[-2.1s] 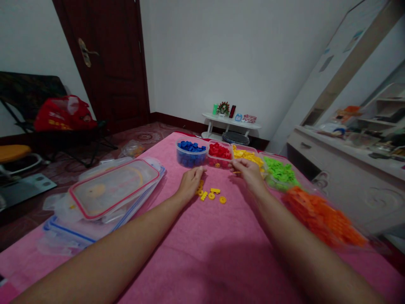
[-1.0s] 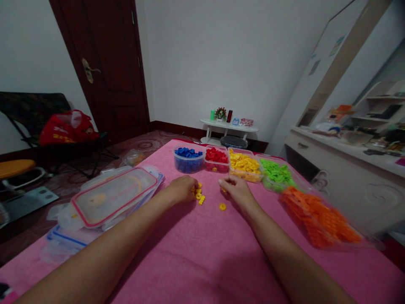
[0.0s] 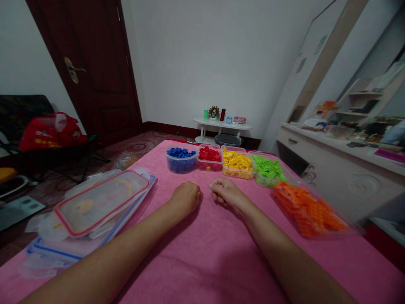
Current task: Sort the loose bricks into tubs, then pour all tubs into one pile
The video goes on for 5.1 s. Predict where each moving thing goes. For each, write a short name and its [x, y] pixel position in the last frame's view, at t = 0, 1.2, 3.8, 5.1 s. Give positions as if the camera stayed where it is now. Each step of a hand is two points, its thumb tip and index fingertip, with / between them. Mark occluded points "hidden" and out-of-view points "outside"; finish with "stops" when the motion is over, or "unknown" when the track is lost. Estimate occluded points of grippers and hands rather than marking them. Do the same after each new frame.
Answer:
left hand: [199, 193]/[196, 197] [207, 184]/[208, 183] [191, 171]/[196, 174] [118, 210]/[122, 213]
right hand: [210, 185]/[213, 190] [255, 139]/[244, 142] [227, 192]/[222, 190] [216, 216]/[210, 217]

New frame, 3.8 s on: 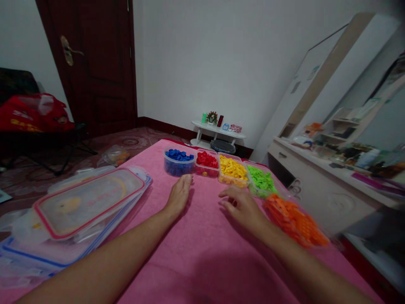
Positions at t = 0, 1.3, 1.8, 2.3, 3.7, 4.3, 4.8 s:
clear lid with red rim: [90, 201] [94, 194] [156, 197] [214, 200] [220, 202] stops
round tub of blue bricks: [179, 162] [179, 162] [179, 162] [179, 162] [181, 161] [172, 157] [164, 154]
left hand: [190, 176]/[194, 179] [109, 212]/[112, 214] unknown
right hand: [224, 201]/[219, 198] [211, 224]/[205, 225] [213, 225]/[205, 224] [230, 210]/[221, 204] [241, 202]/[237, 202] [238, 204]/[235, 203] [238, 205]/[236, 203]

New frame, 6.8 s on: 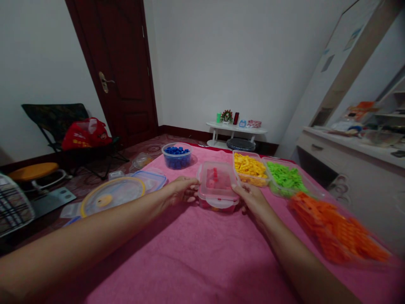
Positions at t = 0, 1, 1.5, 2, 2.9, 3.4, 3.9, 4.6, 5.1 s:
clear lid with red rim: [218, 182] [218, 184] [215, 161] stops
tub of red bricks: [218, 189] [218, 192] [215, 170] [217, 167] stops
round lid with yellow rim: [114, 197] [114, 197] [114, 197] [114, 197] [113, 199] [105, 189] [165, 135] [175, 148] [176, 148]
left hand: [203, 184]/[199, 186] [207, 186]/[202, 190] [205, 165]/[202, 166] [210, 158]/[208, 161] [132, 196]/[131, 169] [113, 168]/[109, 168] [168, 135]/[173, 126] [185, 158]/[191, 150] unknown
right hand: [232, 185]/[232, 190] [231, 190]/[234, 194] [236, 179]/[241, 177] [231, 189]/[236, 185] [224, 199]/[224, 193] [224, 201]/[222, 196] [224, 201]/[221, 199] stops

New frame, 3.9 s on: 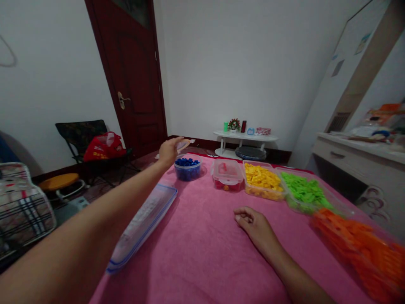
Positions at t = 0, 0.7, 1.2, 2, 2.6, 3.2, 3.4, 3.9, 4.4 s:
round lid with yellow rim: [177, 148] [186, 160] stops
clear rectangular lid: hidden hidden hidden [133, 217] [140, 218] [133, 221] [128, 208] [169, 183] [189, 181]
left hand: [178, 148]/[183, 139] [195, 169]/[200, 161] unknown
right hand: [237, 217]/[234, 213] [237, 218]/[232, 215] [237, 219]/[232, 216] [237, 220]/[231, 217] [238, 221]/[231, 217] [238, 221]/[231, 217] [238, 221]/[231, 218] [347, 224]/[342, 215] outside

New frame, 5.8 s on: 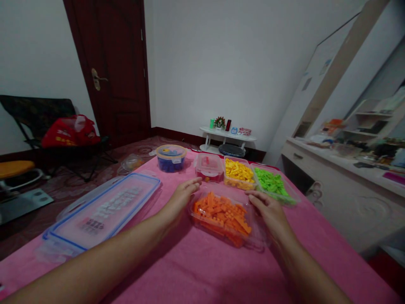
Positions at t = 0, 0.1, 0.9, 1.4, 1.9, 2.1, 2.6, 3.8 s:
clear rectangular lid: [225, 209] [224, 209] [223, 210] [225, 213] [222, 212] [222, 210] [232, 181] [221, 197]
left hand: [200, 186]/[205, 178] [205, 193]/[205, 180] [206, 196]/[209, 187] [208, 197]/[206, 184] [201, 186]/[199, 185] [202, 192]/[194, 197] [203, 179]/[202, 173] [198, 199]/[200, 184]
right hand: [249, 195]/[246, 193] [246, 196]/[244, 193] [237, 192]/[234, 192] [248, 203]/[248, 203] [247, 199]/[250, 204] [246, 203]/[256, 215] [262, 184]/[264, 188] [244, 207]/[244, 188]

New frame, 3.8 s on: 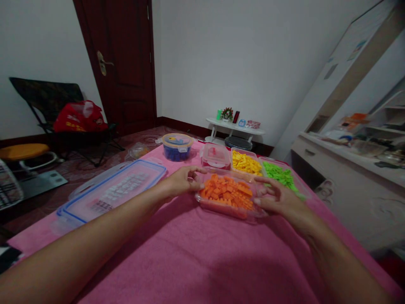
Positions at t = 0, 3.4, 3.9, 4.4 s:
clear rectangular lid: [229, 187] [222, 182] stops
tub of green bricks: [280, 177] hidden hidden [299, 193]
left hand: [205, 189]/[207, 174] [205, 178]/[212, 176] stops

